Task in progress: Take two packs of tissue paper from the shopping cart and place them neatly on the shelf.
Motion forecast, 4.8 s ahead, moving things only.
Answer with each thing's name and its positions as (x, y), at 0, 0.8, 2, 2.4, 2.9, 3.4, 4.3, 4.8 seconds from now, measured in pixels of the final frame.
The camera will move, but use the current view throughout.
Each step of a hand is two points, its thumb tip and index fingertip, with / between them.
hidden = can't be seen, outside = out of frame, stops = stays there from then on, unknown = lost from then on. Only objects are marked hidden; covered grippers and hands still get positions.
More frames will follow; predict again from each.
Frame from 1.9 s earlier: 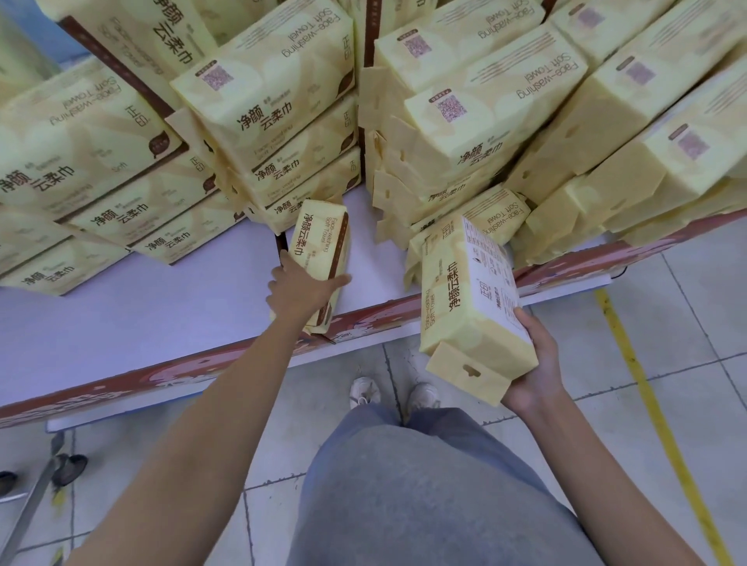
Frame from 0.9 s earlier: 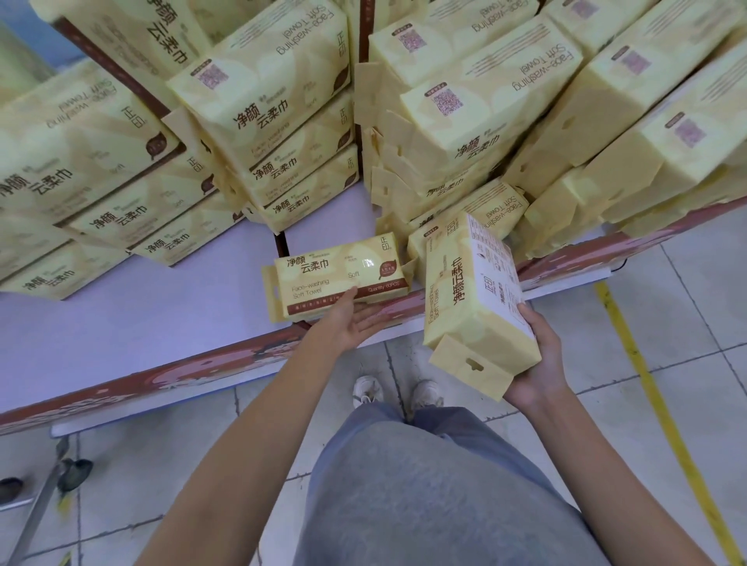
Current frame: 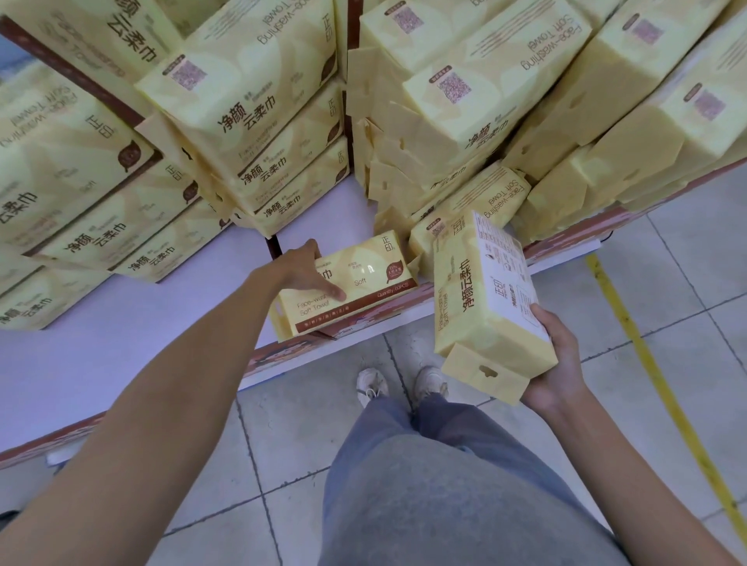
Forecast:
yellow tissue pack: (344, 284) (348, 317) (491, 197) (491, 197) (524, 242) stops
yellow tissue pack: (490, 301) (489, 304) (588, 337) (585, 338) (559, 315) (562, 299) (513, 170) (497, 146)
left hand: (344, 297)/(317, 266) (356, 334)/(345, 322) (502, 236)/(456, 188) (511, 225)/(468, 181) (561, 276)/(520, 269) (607, 311)/(618, 305) (539, 220)/(452, 221) (505, 159)/(463, 176)
right hand: (531, 310)/(495, 294) (527, 309)/(516, 306) (645, 347)/(606, 341) (669, 352)/(582, 337) (639, 338)/(575, 314) outside/(622, 237) (649, 119)/(593, 136) (587, 110)/(571, 124)

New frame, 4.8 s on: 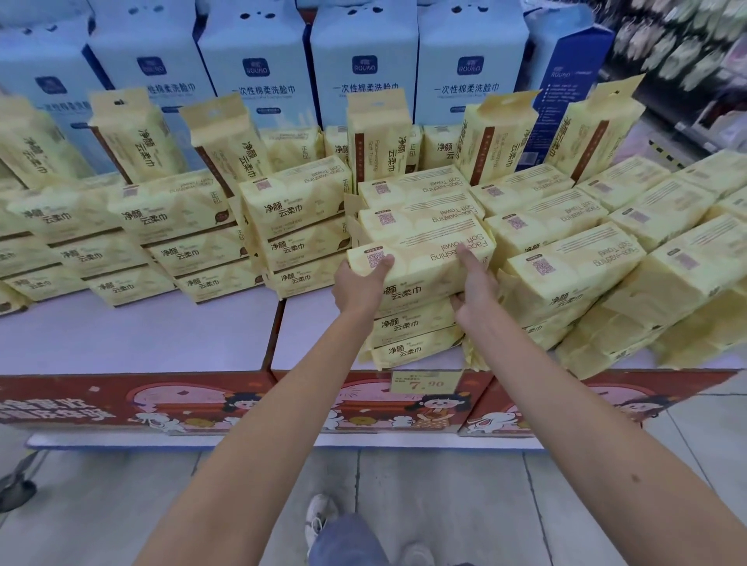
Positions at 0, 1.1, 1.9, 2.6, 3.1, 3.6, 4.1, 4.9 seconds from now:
yellow tissue pack: (420, 264) (422, 271) (348, 327) stops
left hand: (389, 253)/(373, 261) (380, 280)/(365, 275) (322, 513)/(309, 498) outside outside outside outside outside
right hand: (450, 244)/(468, 262) (450, 258)/(477, 281) (367, 501)/(368, 472) (157, 495)/(156, 482) outside outside outside outside

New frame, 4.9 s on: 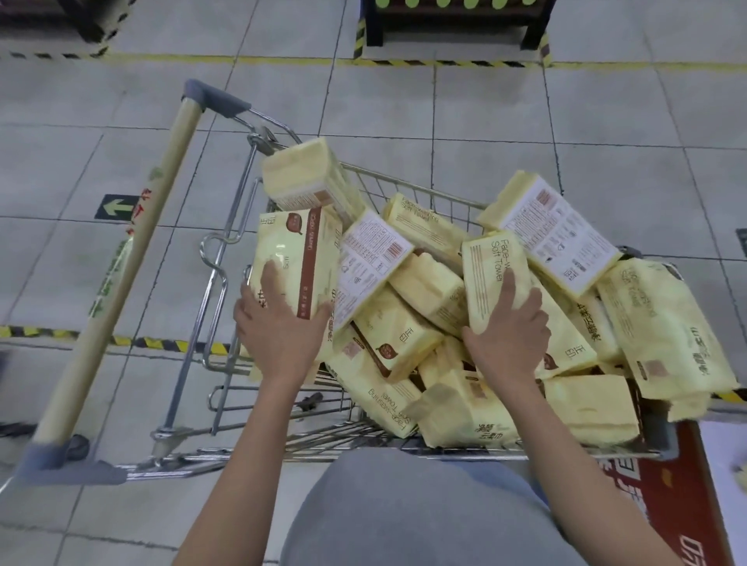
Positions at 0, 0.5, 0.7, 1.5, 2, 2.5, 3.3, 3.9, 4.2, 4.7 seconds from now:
yellow tissue pack: (296, 274) (330, 286) (355, 294) (327, 375) outside outside hidden hidden hidden hidden
yellow tissue pack: (497, 286) (500, 296) (486, 304) (485, 415) outside outside outside hidden hidden outside
left hand: (328, 300)/(265, 262) (362, 301)/(297, 266) (361, 312)/(323, 281) (306, 415)/(334, 379) outside outside unknown
right hand: (465, 324)/(515, 271) (480, 314)/(541, 264) (496, 314)/(546, 280) (485, 444)/(496, 396) outside outside unknown

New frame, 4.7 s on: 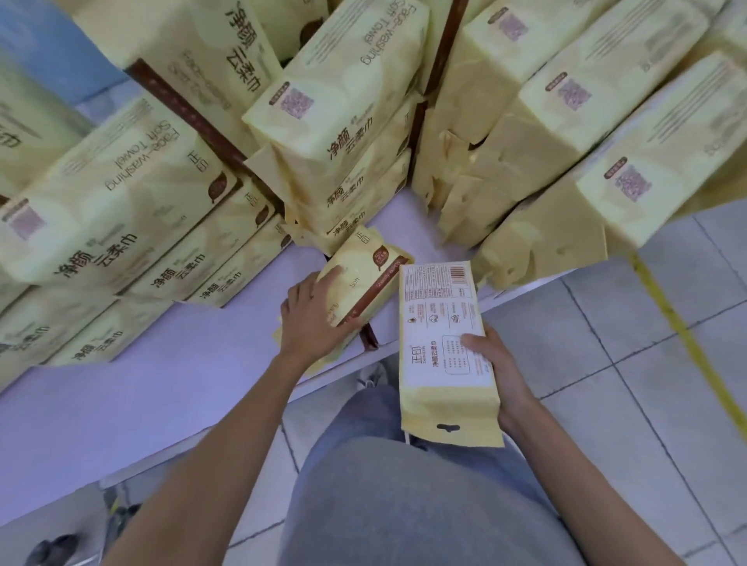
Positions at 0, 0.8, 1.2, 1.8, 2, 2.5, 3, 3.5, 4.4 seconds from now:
yellow tissue pack: (348, 292) (346, 301) (363, 247) (371, 261) (375, 239) (394, 215) (382, 217) stops
yellow tissue pack: (446, 348) (450, 345) (458, 342) (455, 341) (458, 344) (460, 355) (433, 328) (411, 306) (383, 239)
left hand: (366, 315)/(335, 268) (365, 314)/(334, 288) (378, 285)/(333, 237) (356, 286)/(360, 301) (357, 256)/(375, 269) (376, 234)/(390, 252) (370, 290)/(371, 295) (393, 301)/(387, 286) (350, 282)/(321, 262)
right hand: (451, 344)/(453, 319) (460, 339)/(453, 315) (472, 340)/(461, 320) (468, 339)/(459, 319) (464, 338)/(462, 323) (471, 354)/(466, 331) (449, 330)/(433, 306) (429, 299)/(432, 271) (415, 193)/(411, 198)

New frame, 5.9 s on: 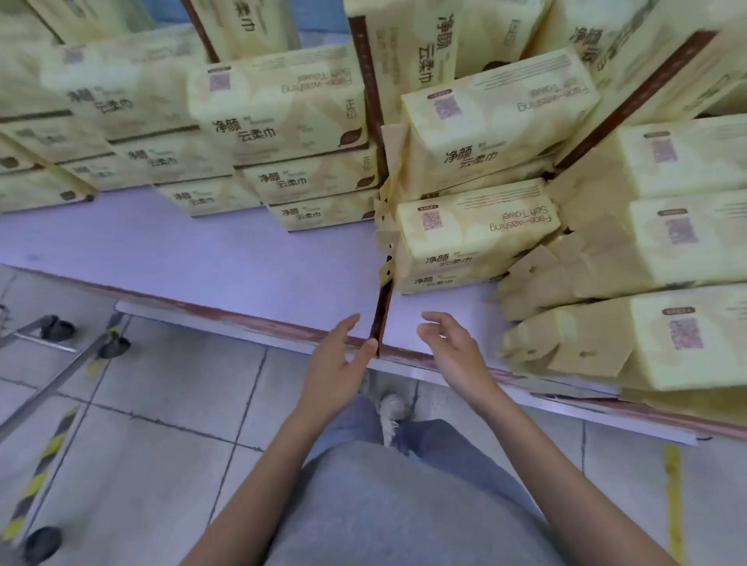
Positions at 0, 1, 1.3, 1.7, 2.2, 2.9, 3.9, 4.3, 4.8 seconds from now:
left hand: (373, 336)/(359, 310) outside outside outside outside outside outside outside outside
right hand: (419, 322)/(417, 311) (86, 514)/(91, 491) (31, 493)/(35, 475) outside outside outside outside outside outside

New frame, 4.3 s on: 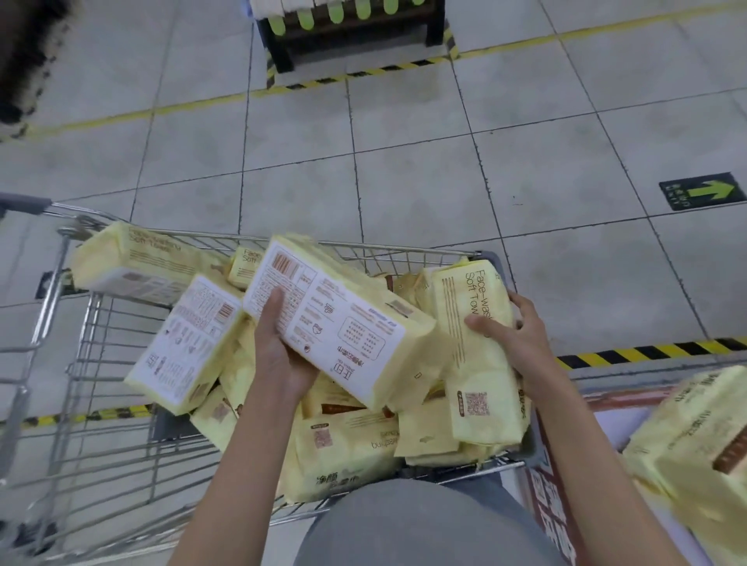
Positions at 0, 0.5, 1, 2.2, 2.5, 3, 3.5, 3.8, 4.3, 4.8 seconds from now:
yellow tissue pack: (338, 321) (350, 406) (326, 453) outside outside outside outside outside outside outside
yellow tissue pack: (479, 352) (509, 421) (466, 561) outside outside outside outside outside hidden hidden
left hand: (291, 290)/(311, 283) (297, 367)/(321, 374) (259, 417)/(287, 425) outside outside outside unknown
right hand: (464, 319)/(499, 291) (502, 400)/(514, 373) outside/(457, 528) outside outside unknown

